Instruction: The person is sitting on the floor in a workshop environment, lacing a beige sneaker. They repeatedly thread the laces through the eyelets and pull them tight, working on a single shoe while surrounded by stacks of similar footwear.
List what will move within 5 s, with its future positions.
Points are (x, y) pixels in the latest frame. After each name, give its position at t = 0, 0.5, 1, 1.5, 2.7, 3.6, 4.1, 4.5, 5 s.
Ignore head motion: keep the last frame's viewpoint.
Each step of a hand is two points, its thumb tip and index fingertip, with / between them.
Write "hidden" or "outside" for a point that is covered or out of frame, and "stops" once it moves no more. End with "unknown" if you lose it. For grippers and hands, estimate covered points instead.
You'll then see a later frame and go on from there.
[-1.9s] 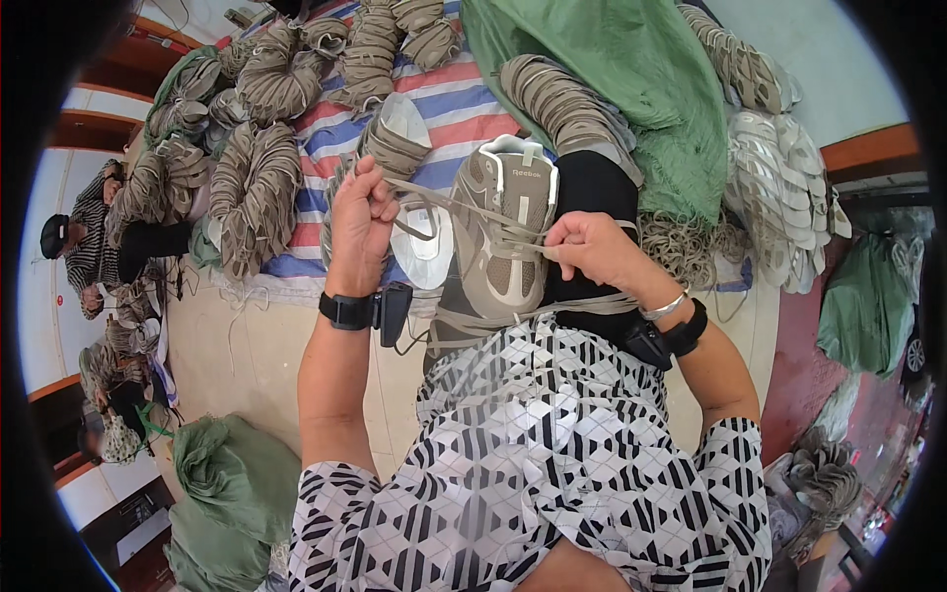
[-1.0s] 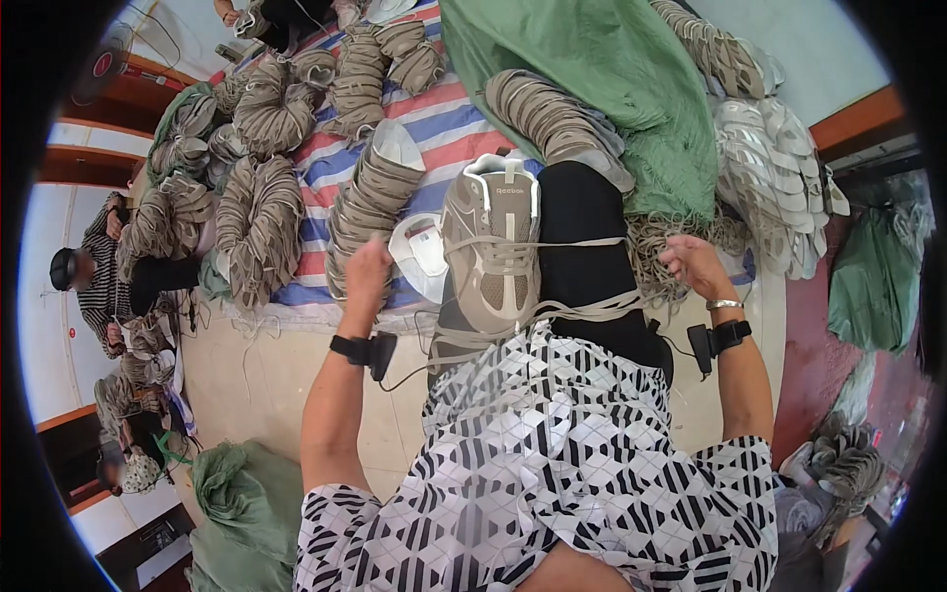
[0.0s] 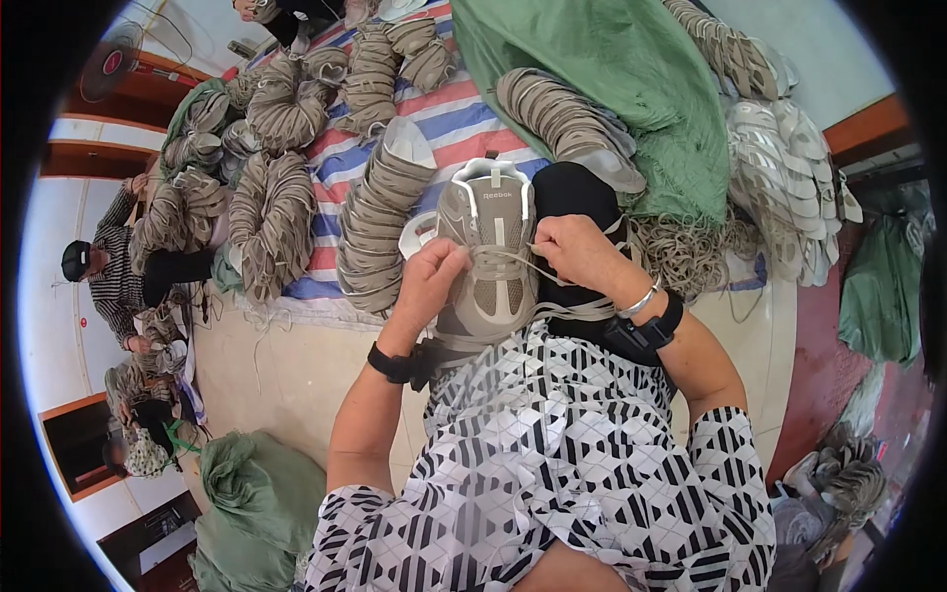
beige sneaker upper: (490, 249) (501, 245) (504, 244) (510, 251) (512, 258) (513, 254) (510, 250) (495, 249) (509, 246)
beige flat shoelace: (499, 256) (501, 255) (504, 255) (515, 256) (513, 255) (504, 250) (500, 251) (553, 257) (506, 238)
left hand: (462, 250)/(464, 265) (470, 244)/(472, 263) (477, 240)/(488, 214) (498, 238)/(487, 232) (501, 197)/(508, 176) (498, 195)/(514, 194) (503, 205)/(519, 200) (550, 252)/(558, 239) (281, 202)/(293, 191)
right hand: (540, 244)/(546, 247) (537, 250)/(544, 246) (551, 240)/(535, 228) (541, 236)/(544, 230) (528, 209)/(529, 219) (522, 245)/(537, 242) (517, 242)/(528, 252) (581, 238)/(574, 268) (821, 218)/(810, 199)

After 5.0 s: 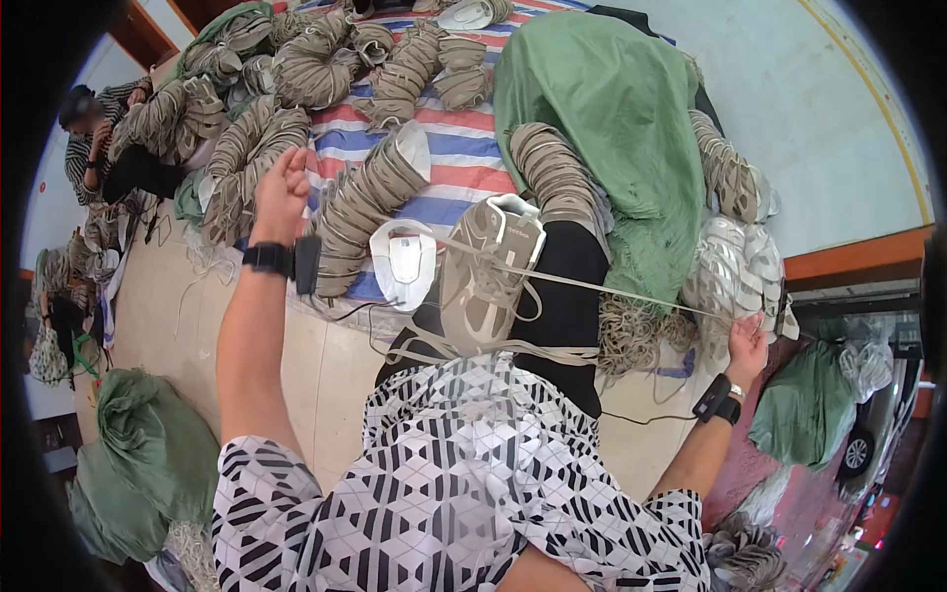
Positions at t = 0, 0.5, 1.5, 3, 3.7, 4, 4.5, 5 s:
beige sneaker upper: (490, 275) (487, 276) (477, 268) (467, 275) (470, 270) (465, 270) (471, 269) (473, 270)
beige flat shoelace: (497, 266) (509, 279) (498, 280) (482, 281) (499, 275) stops
left hand: (298, 148)/(314, 142) (496, 282)/(495, 268) (462, 268)/(458, 256) (274, 260)/(275, 260) (463, 230)/(472, 241) (458, 250)/(461, 258) (462, 251)/(466, 263) (471, 251)/(465, 271)
right hand: (761, 326)/(755, 309) (563, 271)/(560, 263) (535, 315)/(527, 304) (695, 383)/(691, 378) (545, 275)/(544, 276) (537, 278)/(538, 279) (531, 278)/(538, 281) (530, 280)/(529, 282)

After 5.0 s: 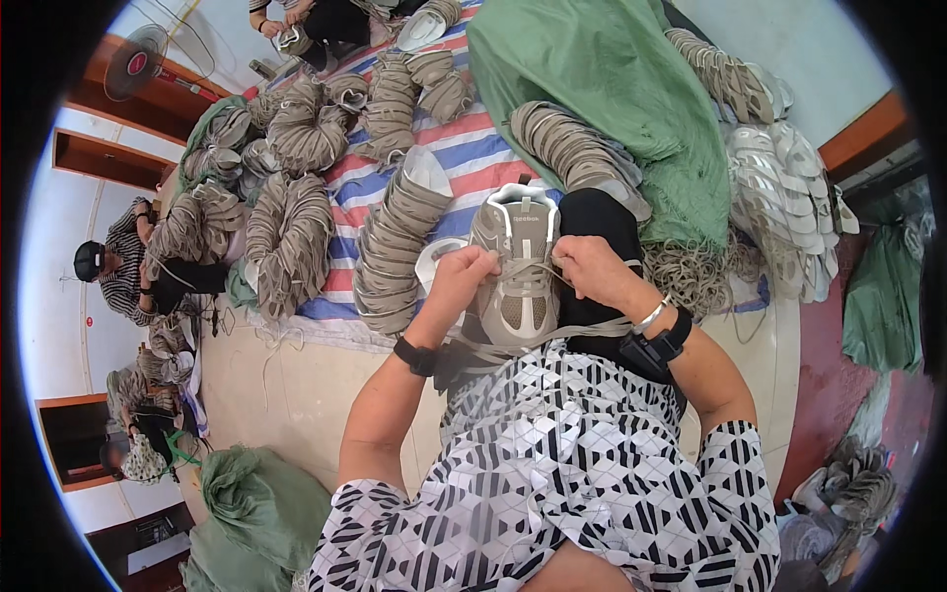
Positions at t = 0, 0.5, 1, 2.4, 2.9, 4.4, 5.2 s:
beige flat shoelace: (524, 271) (524, 266) (523, 274) (527, 266) (527, 269) (536, 256) (528, 267)
left hand: (493, 253)/(495, 273) (506, 244)/(514, 230) (514, 262)/(502, 251) (497, 242)/(499, 240) (511, 240)/(516, 229) (536, 237)/(539, 220) (509, 245)/(501, 243)
right hand: (561, 261)/(561, 264) (564, 254)/(554, 247) (550, 254)/(552, 252) (576, 217)/(562, 217) (576, 218)/(562, 217) (555, 234)/(557, 240) (550, 240)/(552, 240)

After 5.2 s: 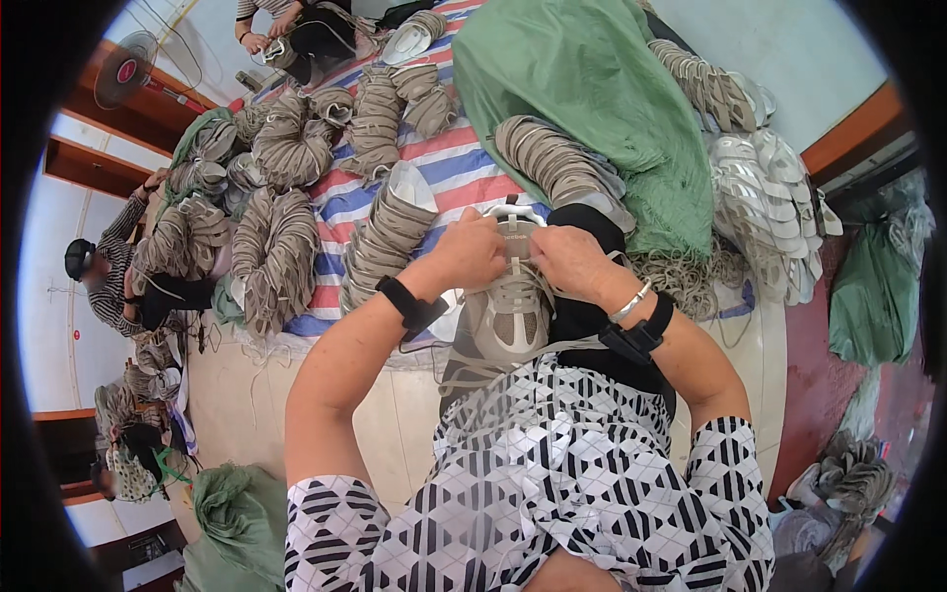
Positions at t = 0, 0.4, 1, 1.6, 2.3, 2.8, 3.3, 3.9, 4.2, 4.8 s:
left hand: (496, 261)/(488, 259) (510, 268)/(500, 262) (504, 262)/(517, 279) (262, 270)/(262, 265) (463, 290)/(476, 283) (480, 245)/(474, 245) (481, 292)/(472, 287) (463, 228)/(466, 218) (436, 218)/(438, 206) (437, 230)/(446, 221)
right hand: (536, 255)/(538, 255) (531, 251)/(532, 259) (539, 272)/(548, 270) (671, 221)/(662, 219) (571, 260)/(561, 251) (544, 262)/(554, 260) (564, 303)/(569, 285) (560, 271)/(554, 263) (550, 301)/(556, 291) (545, 287)/(544, 280)

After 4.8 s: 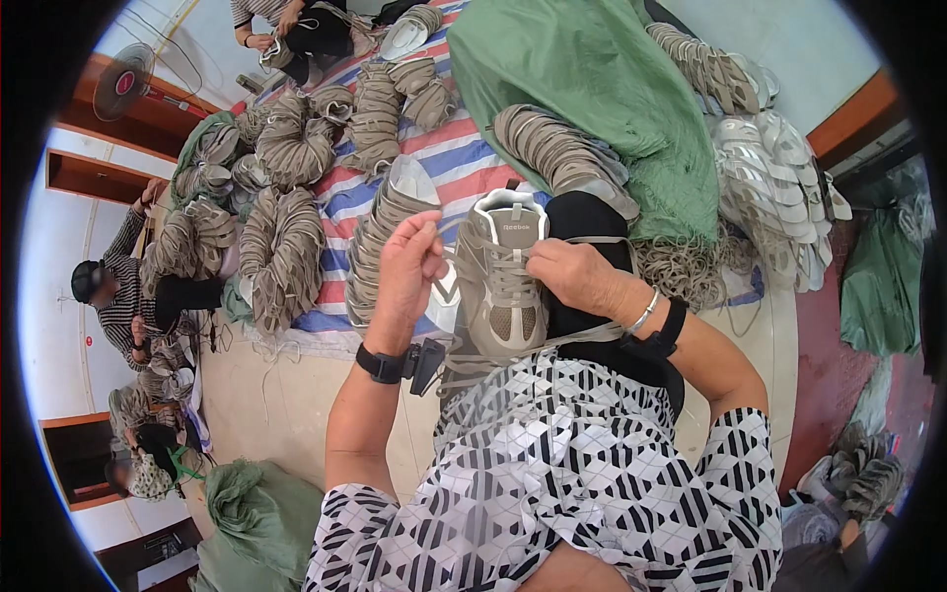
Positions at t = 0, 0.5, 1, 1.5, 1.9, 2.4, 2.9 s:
left hand: (428, 224)/(438, 215) (436, 225)/(444, 220) (446, 232)/(454, 225) (386, 210)/(385, 200) (399, 245)/(392, 236) (489, 260)/(478, 240) (454, 247)/(461, 235)
right hand: (540, 277)/(539, 271) (554, 266)/(550, 255) (539, 274)/(537, 270) (550, 293)/(549, 292) (577, 262)/(583, 258) (650, 225)/(645, 209) (551, 254)/(551, 255)

